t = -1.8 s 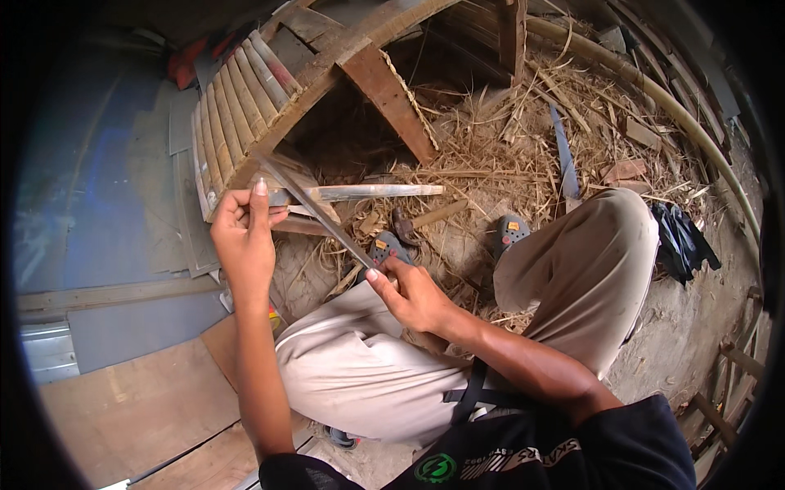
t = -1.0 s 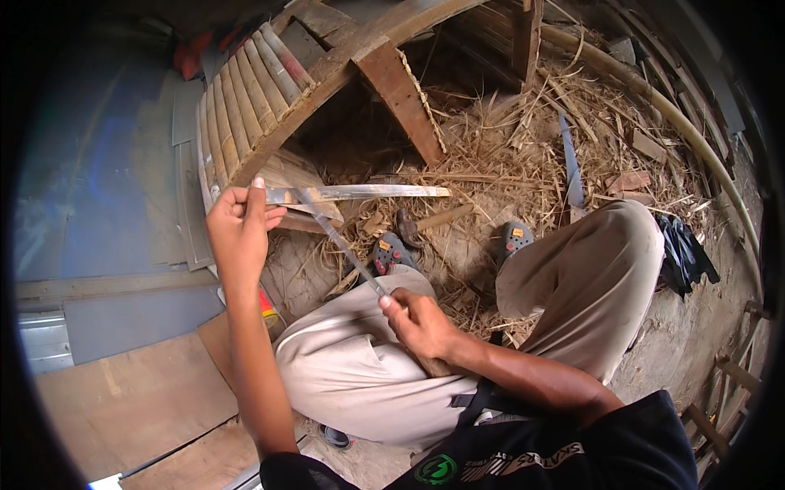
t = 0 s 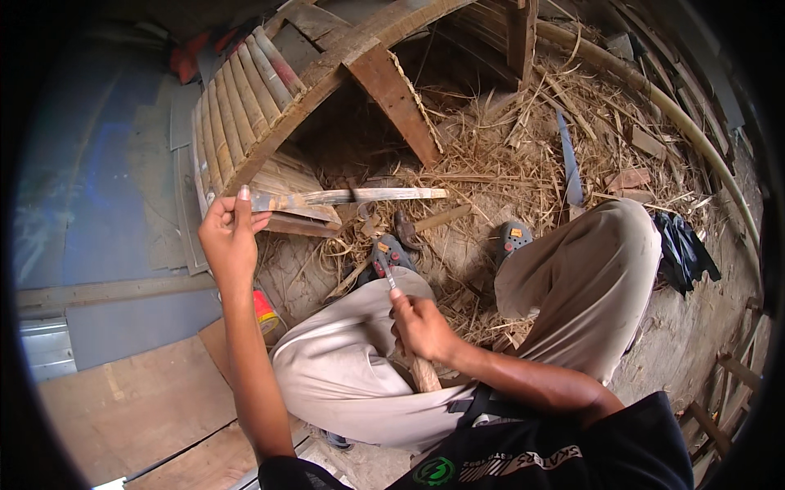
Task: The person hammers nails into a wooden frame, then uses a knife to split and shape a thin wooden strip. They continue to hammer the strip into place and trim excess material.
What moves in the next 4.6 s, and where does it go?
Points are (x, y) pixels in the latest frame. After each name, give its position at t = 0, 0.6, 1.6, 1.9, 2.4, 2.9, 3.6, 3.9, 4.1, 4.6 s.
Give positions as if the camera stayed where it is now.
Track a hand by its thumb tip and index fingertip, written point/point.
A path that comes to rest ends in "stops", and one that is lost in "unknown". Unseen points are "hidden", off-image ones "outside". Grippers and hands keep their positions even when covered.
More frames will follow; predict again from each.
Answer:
thin bamboo strip: (343, 195) (341, 200) (340, 214) (345, 212) (343, 204) (344, 207) (339, 213) stops
large knife with wooden handle: (392, 284) (407, 279) (450, 256) (419, 274) (427, 263) (436, 261) (431, 260) (403, 280) (415, 272) (390, 290)
left hand: (243, 188)/(250, 204) (242, 198)/(248, 213) (244, 221)/(257, 242) (241, 222)/(253, 244) (239, 210)/(251, 231) (237, 217)/(249, 238) (237, 226)/(247, 247) (237, 222)/(247, 249) stops
right hand: (394, 291)/(396, 319) (404, 287)/(406, 314) (440, 253)/(442, 268) (409, 272)/(417, 284) (420, 268)/(427, 285) (423, 260)/(425, 282) (420, 262)/(424, 281) (403, 280)/(414, 296) (405, 274)/(411, 291) (394, 290)/(402, 303)

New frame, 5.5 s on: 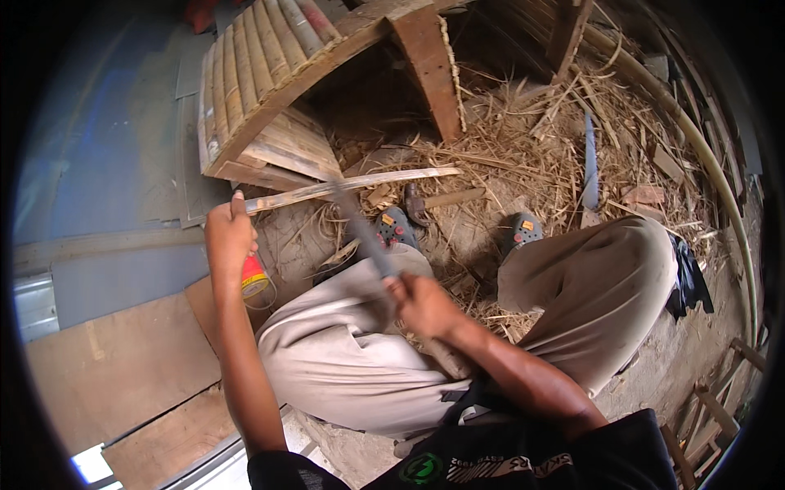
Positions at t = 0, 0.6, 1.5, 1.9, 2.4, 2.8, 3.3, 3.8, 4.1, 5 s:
large knife with wooden handle: (390, 276) (396, 267) (376, 277) (359, 281) (403, 254) (414, 241) (376, 253) (376, 255) (364, 261) (416, 252)
right hand: (395, 272)/(402, 289) (394, 270)/(402, 288) (379, 276)/(388, 294) (367, 283)/(376, 303) (393, 258)/(398, 277) (395, 244)/(398, 271) (382, 252)/(388, 273) (379, 258)/(384, 277) (367, 267)/(373, 282) (403, 254)/(408, 273)

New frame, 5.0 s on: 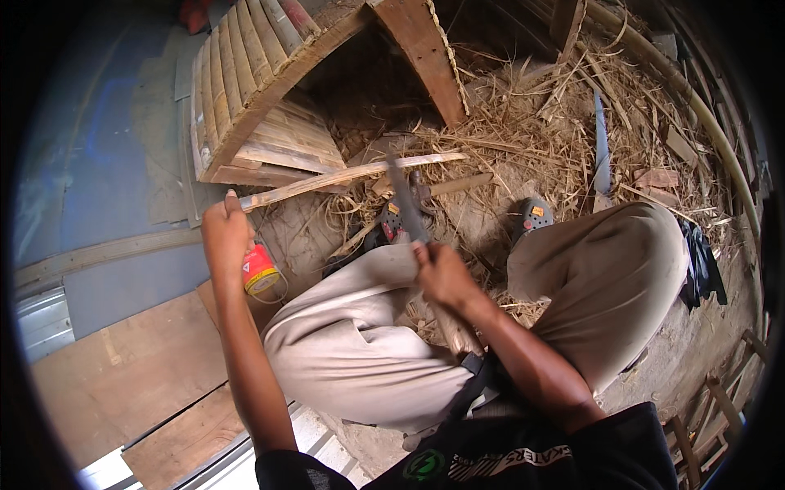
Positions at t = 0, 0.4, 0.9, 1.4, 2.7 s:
large knife with wooden handle: (421, 244) (406, 248) (411, 236) (367, 267) (419, 236)
left hand: (231, 189)/(245, 222) (233, 183)/(250, 216) (238, 184)/(252, 211) (239, 181)/(256, 207) (243, 183)/(257, 206)
right hand: (406, 247)/(413, 265) (392, 250)/(400, 265) (401, 240)/(406, 263) (375, 269)/(387, 287) (407, 245)/(412, 268)

